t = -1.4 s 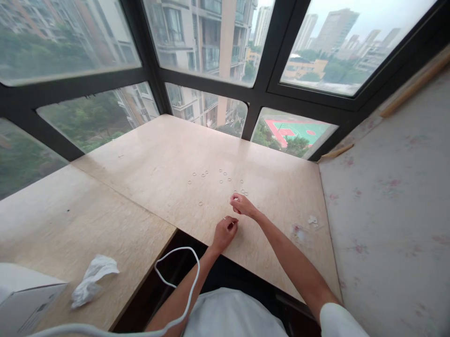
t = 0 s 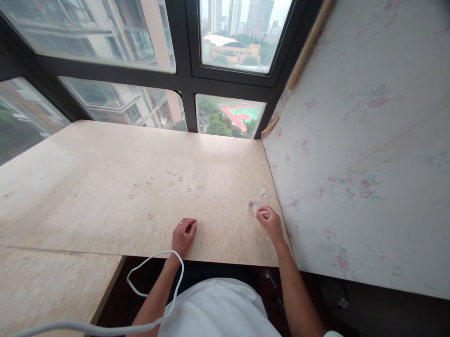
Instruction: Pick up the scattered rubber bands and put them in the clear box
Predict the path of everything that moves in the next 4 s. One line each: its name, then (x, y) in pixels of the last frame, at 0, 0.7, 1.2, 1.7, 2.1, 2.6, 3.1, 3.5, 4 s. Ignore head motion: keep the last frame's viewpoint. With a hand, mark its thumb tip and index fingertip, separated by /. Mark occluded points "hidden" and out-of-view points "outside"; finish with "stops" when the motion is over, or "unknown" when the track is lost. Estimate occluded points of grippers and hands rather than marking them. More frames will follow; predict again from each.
small rubber band: (131, 197) (131, 197) (131, 197) (132, 200) (141, 198) (193, 197) (248, 214) (256, 210) hidden
left hand: (195, 224)/(197, 223) (183, 217)/(185, 215) (121, 203)/(124, 200) (130, 197)/(131, 201) (139, 196)/(139, 197) (192, 198)/(190, 198) (249, 213)/(245, 213) (255, 212)/(257, 209) (253, 209)/(253, 202)
right hand: (257, 213)/(258, 215) (243, 231)/(240, 230) (241, 235)/(241, 232) (240, 236)/(242, 232) (242, 234)/(242, 231) (243, 231)/(241, 230) (244, 230)/(241, 229) (245, 229)/(242, 229) (247, 227)/(244, 227)

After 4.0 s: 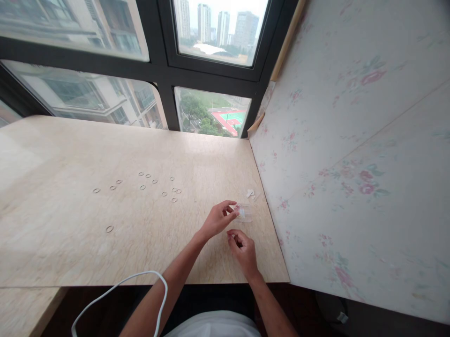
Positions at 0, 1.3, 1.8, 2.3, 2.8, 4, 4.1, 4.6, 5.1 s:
small rubber band: (112, 188) (112, 188) (112, 188) (121, 191) (146, 180) (252, 207) hidden hidden hidden
left hand: (237, 213)/(237, 206) (184, 221)/(189, 218) (181, 223)/(184, 224) (181, 221)/(185, 220) (180, 218)/(185, 216) (184, 217)/(186, 216) (185, 217)/(187, 217) (134, 230)/(138, 227) (103, 233)/(110, 233)
right hand: (230, 236)/(227, 236) (160, 196)/(157, 192) (106, 192)/(105, 188) (121, 192)/(123, 193) (141, 178)/(144, 181) (253, 208)/(250, 205) (254, 211)/(251, 208) (229, 239)/(226, 234) (227, 242)/(225, 237)

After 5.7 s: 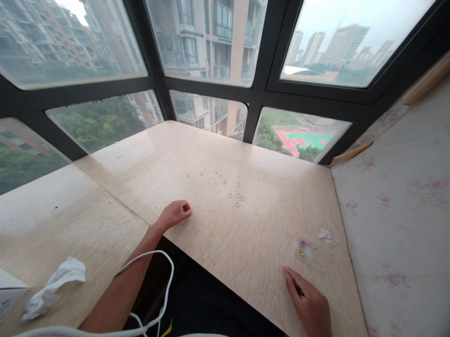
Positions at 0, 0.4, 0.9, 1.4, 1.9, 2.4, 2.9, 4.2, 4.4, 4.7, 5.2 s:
small rubber band: (190, 212) (208, 209) (292, 224) (322, 246) hidden hidden hidden hidden hidden hidden hidden
small rubber band: (202, 173) (202, 173) (202, 173) (202, 173) (202, 173) (202, 173) (202, 173) (222, 186) (234, 199) (250, 217) (289, 249)
left hand: (189, 211)/(188, 213) (209, 206)/(207, 207) (295, 224)/(292, 221) (323, 246)/(328, 250) (305, 233)/(308, 234) (244, 210)/(247, 212) (206, 206)/(209, 208) (204, 202)/(206, 203) (205, 203)/(208, 202) (206, 206)/(209, 204) (235, 226)/(237, 224)
right hand: (288, 278)/(283, 269) (288, 276)/(282, 268) (290, 274)/(282, 266) (293, 274)/(284, 266) (293, 274)/(284, 266) (274, 258)/(267, 254) (210, 191)/(210, 190) (221, 184)/(221, 188) (235, 198)/(233, 202) (253, 219)/(253, 220) (296, 249)/(290, 253)

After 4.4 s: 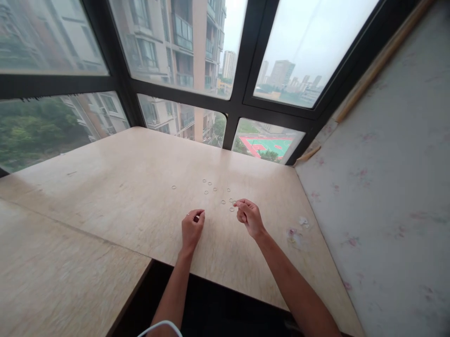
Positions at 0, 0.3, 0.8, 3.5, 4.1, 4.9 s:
small rubber band: (234, 204) (253, 218) (287, 239) hidden hidden hidden
small rubber band: (174, 187) (174, 187) (174, 187) (177, 188) (267, 199) hidden
left hand: (203, 213)/(204, 212) (205, 216)/(206, 214) (238, 230)/(238, 227) (179, 187)/(177, 190) (269, 199)/(268, 202) (304, 228)/(303, 232)
right hand: (237, 203)/(235, 207) (257, 219)/(256, 220) (294, 237)/(289, 242) unknown

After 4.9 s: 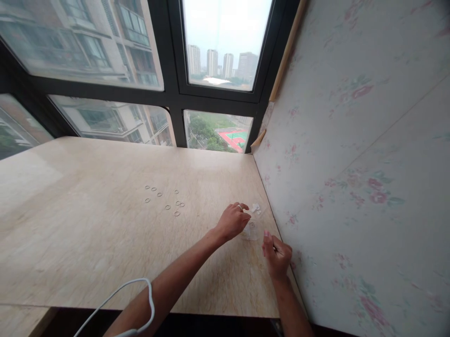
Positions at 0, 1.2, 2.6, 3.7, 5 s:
small rubber band: (177, 213) (178, 216) (259, 214) hidden hidden
small rubber band: (181, 204) (181, 204) (181, 204) (181, 204) (215, 204)
left hand: (248, 219)/(248, 223) (151, 215)/(155, 216) (163, 214)/(164, 214) (177, 213)/(181, 207) (213, 203)/(211, 208)
right hand: (264, 235)/(263, 251) (173, 217)/(174, 216) (257, 214)/(258, 217) (234, 256)/(231, 250) (236, 253)/(230, 249)

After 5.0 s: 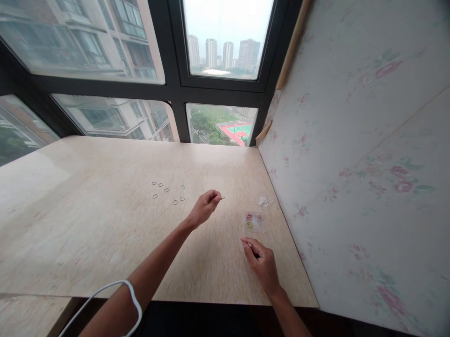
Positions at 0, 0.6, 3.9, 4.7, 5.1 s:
small rubber band: (223, 198) (263, 216) hidden hidden hidden
small rubber band: (175, 202) (175, 202) (175, 202) (178, 206) (208, 193)
left hand: (221, 197)/(219, 202) (260, 213)/(262, 218) unknown
right hand: (245, 245)/(240, 242) (247, 244)/(240, 241) (160, 227)/(162, 228) (179, 208)/(180, 209) (206, 193)/(207, 196)

